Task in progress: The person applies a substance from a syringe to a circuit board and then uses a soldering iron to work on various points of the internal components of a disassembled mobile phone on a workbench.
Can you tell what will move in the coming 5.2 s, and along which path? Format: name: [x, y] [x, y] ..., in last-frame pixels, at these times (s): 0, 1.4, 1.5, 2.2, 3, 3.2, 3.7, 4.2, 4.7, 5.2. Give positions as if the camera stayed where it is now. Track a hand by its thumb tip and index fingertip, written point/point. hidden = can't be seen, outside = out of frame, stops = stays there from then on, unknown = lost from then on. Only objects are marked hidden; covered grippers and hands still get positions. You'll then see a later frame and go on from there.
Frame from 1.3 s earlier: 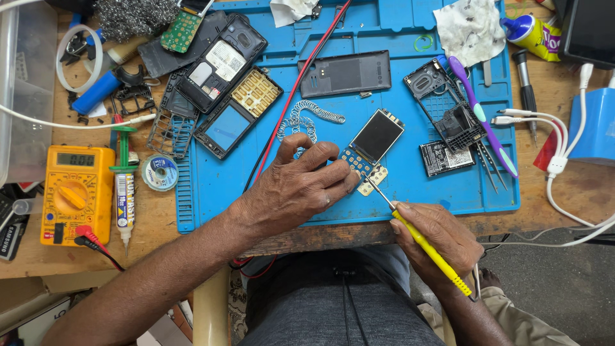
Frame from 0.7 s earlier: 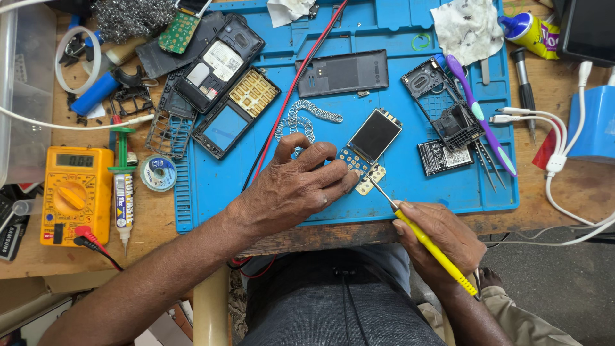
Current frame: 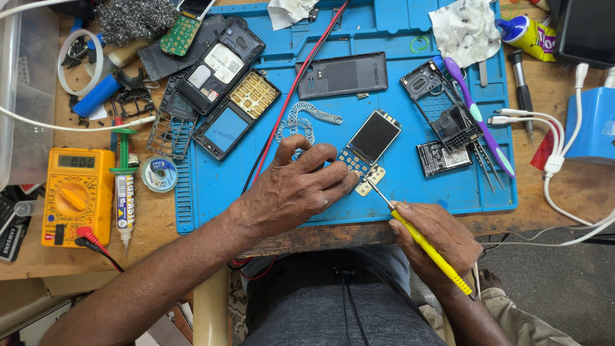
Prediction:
yellow soldering iron: [423, 243] [425, 243] [426, 243] [430, 241] [432, 233] [431, 233] [487, 290] [601, 151] [589, 96] [383, 209]
stained white tissue: [465, 30] [465, 30] [465, 30] [465, 30] [465, 30] [465, 30] [465, 30] [465, 30] [495, 69] [371, 160]
left hand: [334, 190]/[352, 177] [334, 187]/[349, 175] [333, 186]/[349, 173] [333, 186]/[350, 173] [331, 188]/[349, 173] [331, 187]/[349, 173] [332, 186]/[350, 174] [331, 186]/[350, 174] [330, 176]/[343, 171] [331, 178]/[340, 172]
right hand: [392, 221]/[400, 205] [397, 218]/[404, 206] [396, 218]/[403, 205] [400, 217]/[408, 202] [402, 213]/[408, 196] [403, 214]/[408, 197] [462, 261]/[472, 249] [554, 123]/[572, 111] [515, 86]/[526, 61] [368, 198]/[354, 179]

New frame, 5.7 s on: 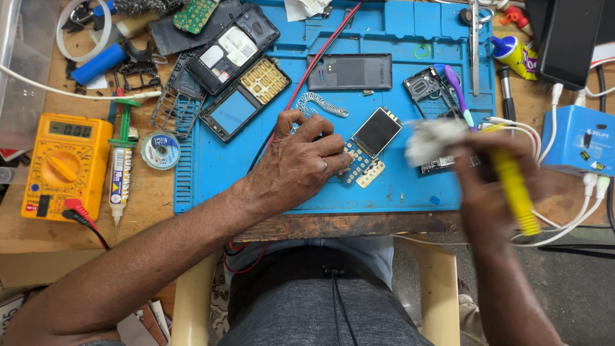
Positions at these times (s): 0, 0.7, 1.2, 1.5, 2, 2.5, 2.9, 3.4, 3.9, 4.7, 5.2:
yellow soldering iron: [504, 173] [422, 236] [413, 230] [413, 230] [441, 230] [480, 216] [458, 191] [465, 196] [453, 226] [438, 200] [453, 210]
stained white tissue: [432, 141] [446, 111] stops
left hand: [337, 165]/[348, 162] [343, 164]/[343, 159] [339, 157]/[340, 154] [338, 158]/[340, 155] [340, 154]/[345, 150] [185, 18]/[174, 2] [68, 71]/[55, 45] [128, 135]/[114, 105] [193, 178]/[190, 160] [284, 239]/[285, 231] [294, 191]/[293, 179]
right hand: [448, 149]/[469, 138] [400, 219]/[409, 204] [391, 216]/[400, 198] [389, 215]/[399, 198] [423, 213]/[428, 200] [471, 221]/[475, 209] [459, 193]/[454, 185] [465, 199]/[458, 193] [439, 214]/[442, 198] [433, 208]/[438, 175] [444, 210]/[444, 183]

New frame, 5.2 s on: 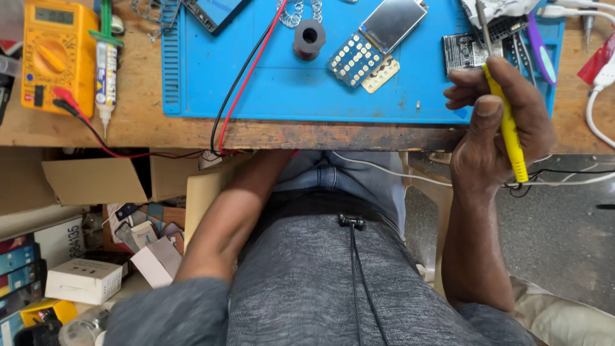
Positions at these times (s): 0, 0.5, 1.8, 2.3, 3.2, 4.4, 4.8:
yellow soldering iron: [503, 106] [508, 89] [429, 96] [477, 85] [455, 140] [435, 135] [434, 134]
blue and white desoldering wick spool: hidden hidden [329, 114] [349, 99] [349, 103] stops
left hand: [316, 116]/[314, 103] [317, 133]/[317, 119] [338, 131]/[344, 96] [326, 101]/[344, 74] [334, 105]/[345, 86] stops
right hand: [488, 104]/[497, 66] [488, 83]/[498, 40] [370, 105]/[405, 54] [442, 78]/[461, 32] [423, 116]/[433, 97] [402, 115]/[411, 92] [403, 115]/[411, 93]

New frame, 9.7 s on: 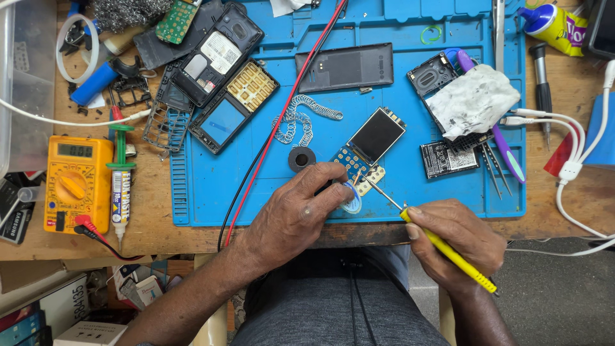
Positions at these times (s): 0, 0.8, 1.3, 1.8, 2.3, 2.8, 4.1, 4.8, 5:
yellow soldering iron: [438, 243] [423, 243] [426, 243] [439, 249] [430, 245] [427, 243] [424, 244] stops

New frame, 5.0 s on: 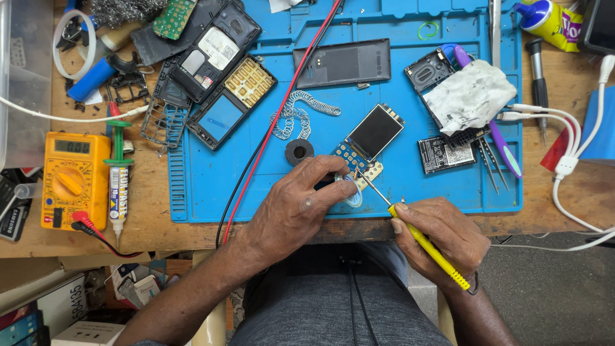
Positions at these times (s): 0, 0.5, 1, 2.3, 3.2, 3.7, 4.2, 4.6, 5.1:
yellow soldering iron: [420, 238] [439, 241] [427, 240] [573, 142] [568, 163] [565, 173] [562, 175] [559, 173] [557, 173]
blue and white desoldering wick spool: [353, 196] [351, 199] [353, 196] [312, 214] [220, 171] stops
flux paste syringe with green plunger: [118, 181] [118, 181] [118, 181] [118, 181] [130, 148] [247, 180] [331, 158] stops
left hand: [338, 200]/[352, 189] [335, 200]/[353, 192] [335, 198]/[351, 188] [302, 213]/[311, 213] [149, 166]/[125, 137] [258, 178]/[189, 140] [336, 167]/[284, 133] [337, 165]/[294, 130] [340, 164]/[297, 131]
right hand: [396, 215]/[402, 203] [414, 216]/[418, 206] [401, 216]/[407, 204] [521, 133]/[547, 94] [493, 127]/[502, 110] [517, 144]/[566, 137] [515, 146]/[559, 140] [513, 146]/[555, 138] [510, 146]/[554, 137]

